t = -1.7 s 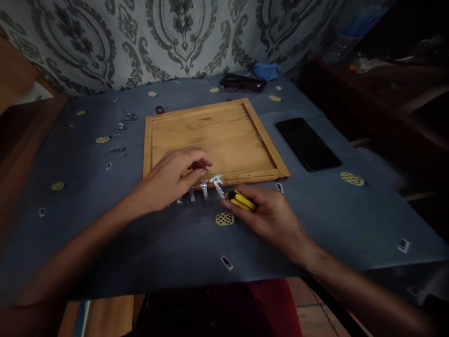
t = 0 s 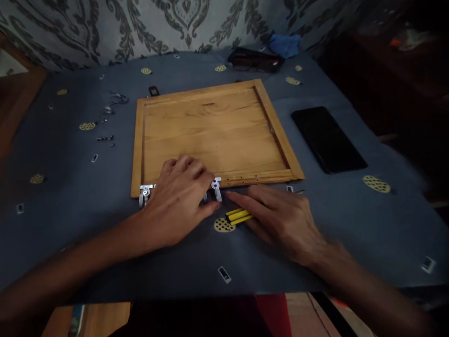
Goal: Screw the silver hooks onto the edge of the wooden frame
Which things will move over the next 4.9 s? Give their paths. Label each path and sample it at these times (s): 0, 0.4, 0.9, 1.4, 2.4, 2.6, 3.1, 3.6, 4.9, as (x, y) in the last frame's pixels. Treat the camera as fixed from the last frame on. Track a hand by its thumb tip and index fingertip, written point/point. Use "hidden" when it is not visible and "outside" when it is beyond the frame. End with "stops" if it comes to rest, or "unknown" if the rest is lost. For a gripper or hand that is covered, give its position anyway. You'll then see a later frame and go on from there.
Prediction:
right hand: (242, 204)/(228, 197) (239, 206)/(217, 191) stops

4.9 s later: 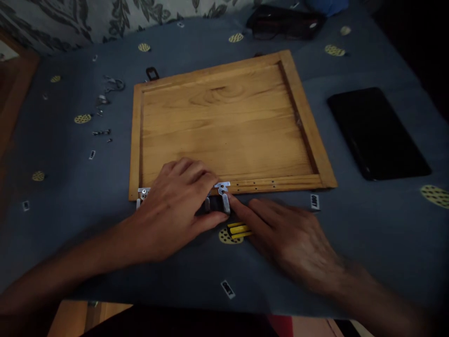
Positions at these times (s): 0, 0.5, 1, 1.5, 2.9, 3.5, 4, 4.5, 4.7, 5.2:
silver hook rail: (218, 193) (223, 192) (223, 192) (224, 192) (222, 194) (214, 191) (189, 191) (212, 190) stops
yellow and black screwdriver: (242, 229) (243, 230) (244, 229) (250, 231) (244, 228) (238, 225) (239, 220) stops
left hand: (222, 209)/(221, 187) (228, 207)/(224, 186) (227, 207)/(224, 188) (227, 208)/(224, 189) (224, 205)/(224, 186) (221, 208)/(219, 186) (187, 170)/(204, 170) (222, 207)/(217, 188) stops

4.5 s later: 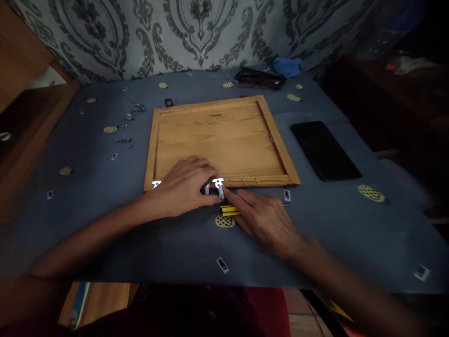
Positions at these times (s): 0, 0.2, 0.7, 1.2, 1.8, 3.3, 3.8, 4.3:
silver hook rail: (212, 185) (212, 185) (214, 185) (214, 186) (194, 185) (196, 187) stops
left hand: (220, 197)/(216, 184) (221, 198)/(216, 184) (221, 198)/(214, 186) (220, 198)/(214, 187) (198, 159)/(206, 162) (199, 214)/(198, 186) (199, 204)/(202, 186) (201, 209)/(201, 185)

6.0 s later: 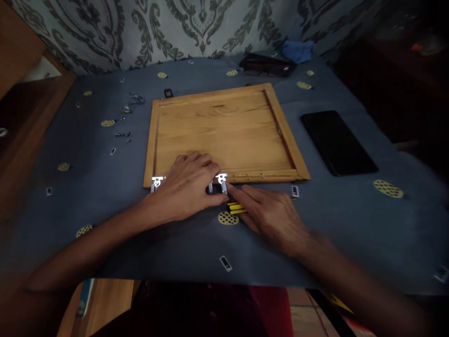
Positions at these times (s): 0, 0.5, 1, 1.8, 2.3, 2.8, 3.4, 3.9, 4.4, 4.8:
right hand: (240, 200)/(223, 187) (239, 199)/(223, 186) (243, 199)/(223, 186) (245, 196)/(228, 186) (244, 197)/(225, 184) (244, 197)/(226, 185) (249, 195)/(228, 187) (248, 195)/(227, 189) (246, 196)/(229, 183) (244, 199)/(224, 184)

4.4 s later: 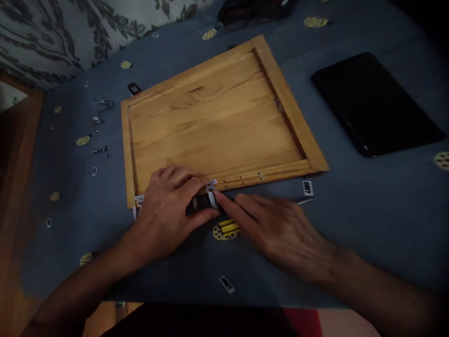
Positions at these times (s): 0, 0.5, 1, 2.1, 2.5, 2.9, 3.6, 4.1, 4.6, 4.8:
silver hook rail: (209, 191) (203, 191) (180, 195) (186, 190) (186, 189) (184, 191) stops
yellow and black screwdriver: (232, 226) (231, 224) (233, 214) (235, 204) (235, 205) (235, 204) (234, 205) (234, 211) stops
left hand: (217, 206)/(210, 186) (214, 208)/(207, 186) (187, 219)/(177, 190) (199, 208)/(186, 189) (200, 208)/(187, 190) (198, 216)/(180, 182) (194, 217)/(182, 187) (183, 221)/(167, 193) (179, 213)/(170, 196) (179, 213)/(170, 197)
right hand: (238, 208)/(216, 193) (238, 209)/(212, 195) (240, 208)/(212, 191) (237, 203)/(212, 185) (238, 205)/(212, 185) (237, 204)/(213, 186) (237, 204)/(213, 186) (240, 207)/(214, 191) stops

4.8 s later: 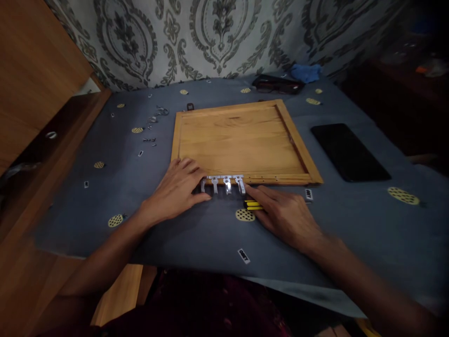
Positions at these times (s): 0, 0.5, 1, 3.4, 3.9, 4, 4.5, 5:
left hand: (210, 196)/(205, 182) (223, 198)/(210, 181) (221, 197)/(210, 182) (143, 137)/(148, 138) (143, 142)/(148, 141) (143, 142)/(148, 143) (148, 140)/(145, 140) (141, 149)/(142, 155)

